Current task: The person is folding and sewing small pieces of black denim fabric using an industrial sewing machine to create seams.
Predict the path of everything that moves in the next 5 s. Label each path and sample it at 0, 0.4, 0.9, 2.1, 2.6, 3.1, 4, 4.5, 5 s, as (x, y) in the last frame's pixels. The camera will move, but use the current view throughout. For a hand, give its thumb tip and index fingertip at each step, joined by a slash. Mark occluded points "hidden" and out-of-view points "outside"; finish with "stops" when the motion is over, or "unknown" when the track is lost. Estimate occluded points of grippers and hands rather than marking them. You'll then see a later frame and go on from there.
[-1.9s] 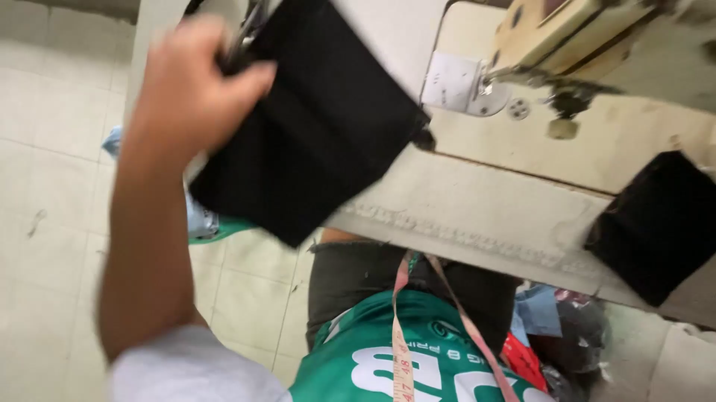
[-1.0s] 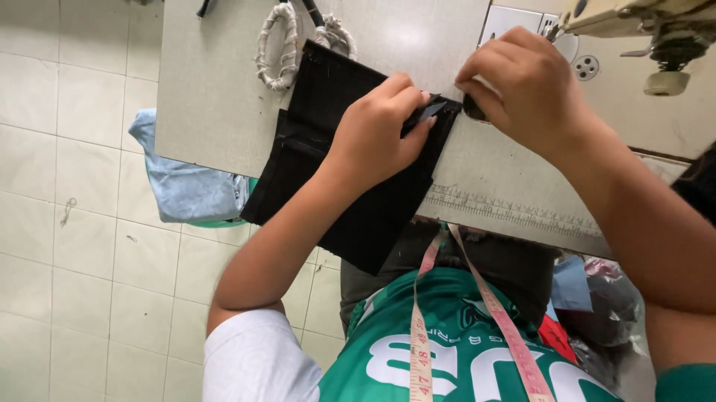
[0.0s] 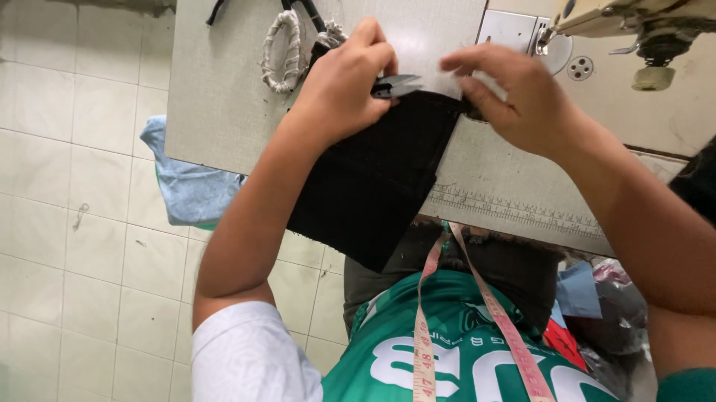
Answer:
black denim piece with seam: (364, 168) (365, 180) (368, 171) (427, 193) (432, 207) (440, 200) (437, 191) (453, 185) (480, 147)
black thread snips: (392, 86) (397, 152) (419, 129) (428, 151) (448, 188) (500, 133) (429, 32) (422, 41) (422, 41)
left hand: (391, 104)/(385, 81) (381, 145)/(381, 138) (422, 138)/(420, 115) (435, 155)/(434, 128) (443, 189)/(459, 169) (507, 144)/(495, 126) (445, 39)/(438, 31) (368, 164)/(327, 142) (461, 82)/(453, 76)
right hand: (462, 84)/(444, 66) (439, 156)/(432, 119) (456, 174)/(464, 111) (517, 239)/(537, 244) (498, 138)/(507, 133) (522, 108)/(525, 112) (647, 140)/(671, 149) (562, 212)/(532, 193) (528, 245)/(518, 241)

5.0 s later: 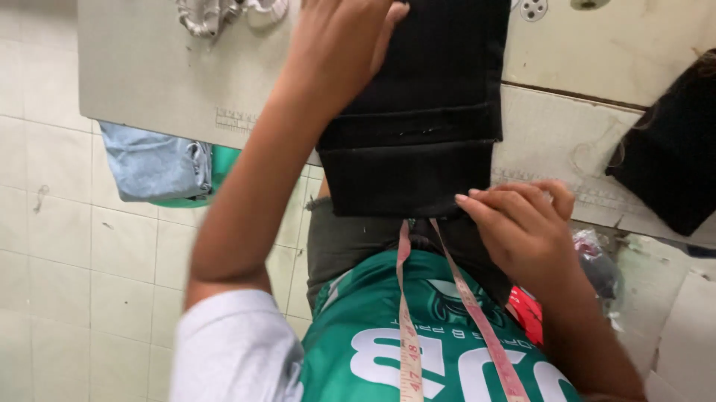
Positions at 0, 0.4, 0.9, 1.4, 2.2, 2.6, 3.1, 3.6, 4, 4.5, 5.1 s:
black denim piece with seam: (416, 95) (410, 83) (409, 81) (410, 81) (411, 79) (412, 77) (407, 73) (406, 74) (412, 75) (412, 75) (420, 71)
black thread snips: (399, 2) (399, 2) (399, 2) (399, 2) (399, 2) (399, 2) (399, 2) (399, 2) (399, 2) outside (478, 52)
left hand: (393, 18)/(382, 8) (339, 170)/(333, 131) (330, 90)/(325, 95) (320, 86)/(310, 64) (371, 127)/(357, 82) (392, 139)/(380, 84) (391, 140)/(393, 90) (390, 140)/(392, 89) (379, 87)/(377, 34) outside (466, 52)/(499, 35)
right hand: (475, 207)/(463, 203) (503, 122)/(517, 99) (483, 137)/(522, 97) (485, 126)/(510, 99) (483, 119)/(488, 97) (440, 148)/(453, 102) (519, 82)/(519, 66) (555, 66)/(557, 66) (509, 78)/(503, 63) (516, 76)/(515, 46) (524, 59)/(520, 61)

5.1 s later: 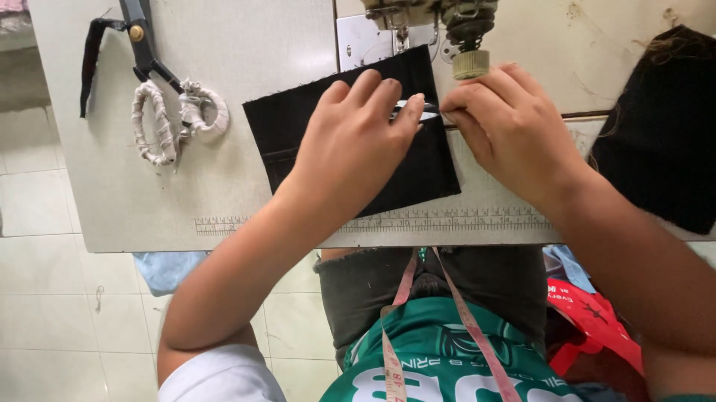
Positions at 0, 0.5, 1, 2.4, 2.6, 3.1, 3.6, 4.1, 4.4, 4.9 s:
black denim piece with seam: (358, 140) (349, 141) (346, 144) (352, 131) (350, 133) (366, 133) (367, 145) (351, 149) (309, 187) (326, 215)
black thread snips: (405, 109) (430, 99) (546, 62) stops
left hand: (391, 115)/(414, 95) (410, 106)/(428, 97) (404, 125)/(383, 114) (254, 163)/(248, 169) (261, 164)/(254, 182) (328, 138)/(279, 87) (411, 96)/(404, 68) (355, 102)/(332, 102) (262, 140)/(258, 135) (282, 207)/(307, 171)
right hand: (449, 106)/(448, 108) (521, 62)/(516, 52) (443, 180)/(440, 170) (425, 194)/(429, 180) (428, 194)/(430, 180) (432, 206)/(432, 173) (432, 267)/(437, 250) (414, 294)/(405, 225) (429, 260)/(424, 202) (411, 225)/(407, 189)

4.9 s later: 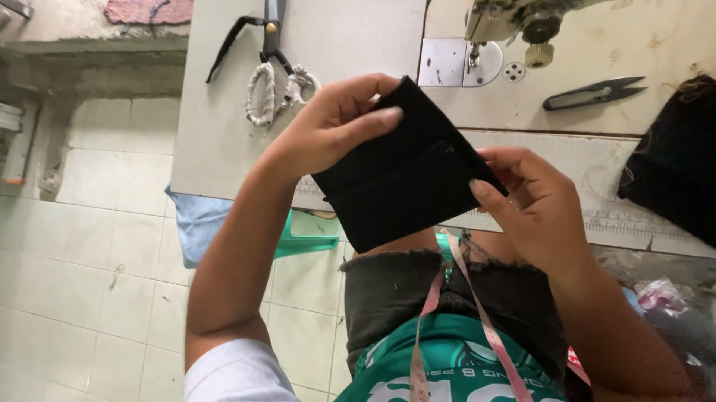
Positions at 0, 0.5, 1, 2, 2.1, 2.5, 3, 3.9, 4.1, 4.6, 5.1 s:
black denim piece with seam: (405, 168) (412, 176) (417, 212) (487, 185) (495, 172) (461, 172) (449, 157) (465, 179) (457, 171) (432, 184) (412, 198)
left hand: (399, 123)/(417, 108) (451, 171)/(427, 153) (452, 234)/(442, 195) (428, 176)/(426, 135) (396, 190)/(401, 163) (439, 243)/(446, 202) (477, 247)/(452, 190) (424, 134)/(416, 128) (412, 141)/(404, 136) (389, 168)/(390, 148) (368, 182)/(367, 163)
right hand: (475, 188)/(475, 158) (474, 194)/(496, 158) (512, 210)/(473, 105) (490, 223)/(485, 170) (490, 216)/(500, 166) (519, 260)/(513, 201) (488, 212)/(473, 190) (485, 151)/(497, 117) (479, 138)/(498, 107) (476, 131)/(489, 130) (465, 158)/(484, 155)

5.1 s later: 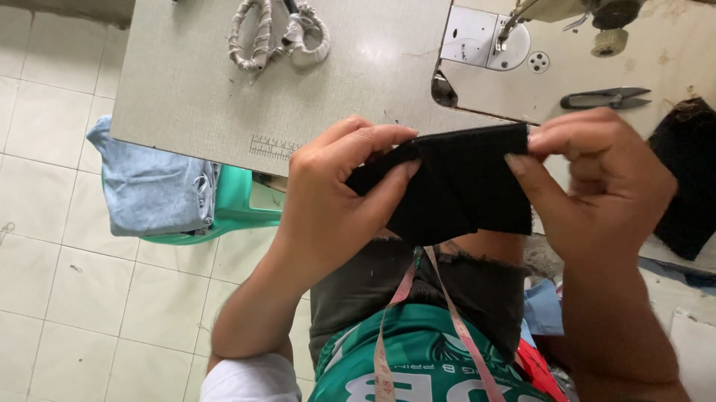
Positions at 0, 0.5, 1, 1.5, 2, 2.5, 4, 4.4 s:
black denim piece with seam: (453, 184) (455, 190) (458, 171) (468, 167) (487, 183) (475, 219) (468, 220) (478, 200)
left hand: (412, 160)/(415, 137) (413, 168)/(417, 144) (421, 152)/(427, 127) (451, 141)/(451, 97) (444, 137)/(463, 90) (464, 204)/(466, 195) (436, 221)/(441, 211) (439, 239)/(439, 192)
right hand: (510, 146)/(537, 146) (522, 153)/(543, 169) (507, 153)/(505, 121) (481, 161)/(477, 149) (489, 191)/(491, 165) (481, 245)/(458, 217) (479, 222)/(481, 218) (503, 194)/(516, 189)

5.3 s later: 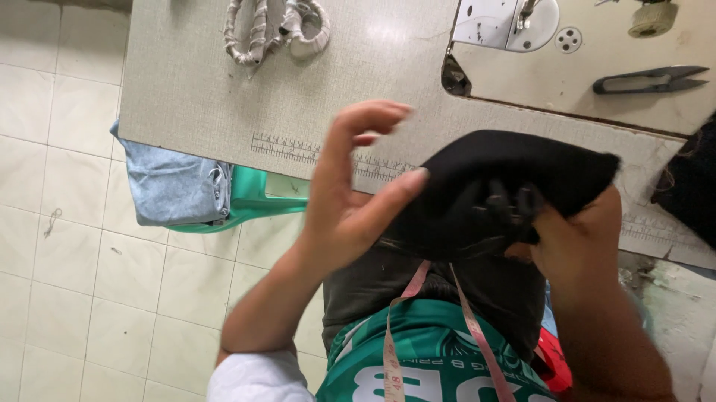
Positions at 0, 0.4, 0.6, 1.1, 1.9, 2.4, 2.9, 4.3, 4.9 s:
black denim piece with seam: (498, 190) (510, 200) (507, 228) (535, 236) (457, 104) (478, 100) (461, 119) (479, 107) (472, 120)
left hand: (420, 181)/(404, 126) (462, 228)/(455, 204) (444, 231)/(452, 210) (449, 222)/(462, 175) (355, 130)/(330, 98) (425, 142)/(431, 89) (392, 119)/(397, 85) (397, 141)/(398, 92) (403, 160)/(403, 118)
right hand: (514, 187)/(525, 167) (553, 233)/(532, 177) (622, 240)/(537, 204) (462, 204)/(444, 186) (567, 106)/(598, 57) (466, 177)/(475, 122) (518, 169)/(543, 107) (540, 186)/(540, 157) (539, 178)/(539, 156)

